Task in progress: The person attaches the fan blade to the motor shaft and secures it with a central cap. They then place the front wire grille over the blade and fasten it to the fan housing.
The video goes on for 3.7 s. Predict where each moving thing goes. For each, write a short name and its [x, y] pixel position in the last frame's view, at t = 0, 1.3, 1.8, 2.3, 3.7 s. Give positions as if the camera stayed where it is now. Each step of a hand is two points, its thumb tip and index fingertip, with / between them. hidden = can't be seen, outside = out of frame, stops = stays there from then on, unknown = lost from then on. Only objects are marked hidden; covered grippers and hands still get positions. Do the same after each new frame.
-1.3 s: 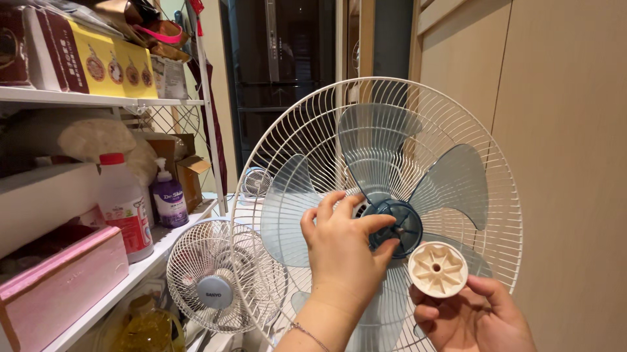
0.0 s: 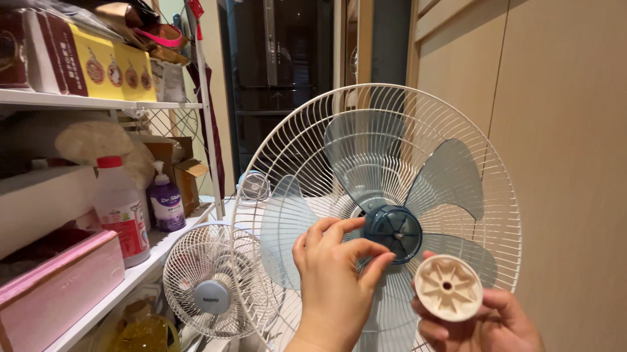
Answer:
translucent blue fan blade: [392, 233] [381, 225] stops
white round fan cap: [448, 287] [393, 239] stops
left hand: [391, 259]/[380, 254] [380, 273]/[373, 214] [380, 273]/[372, 215] [380, 274]/[373, 216] [384, 273]/[377, 216]
right hand: [481, 290]/[427, 260] [401, 266]/[402, 220] [409, 268]/[382, 230] [402, 269]/[383, 230] [409, 266]/[385, 253]

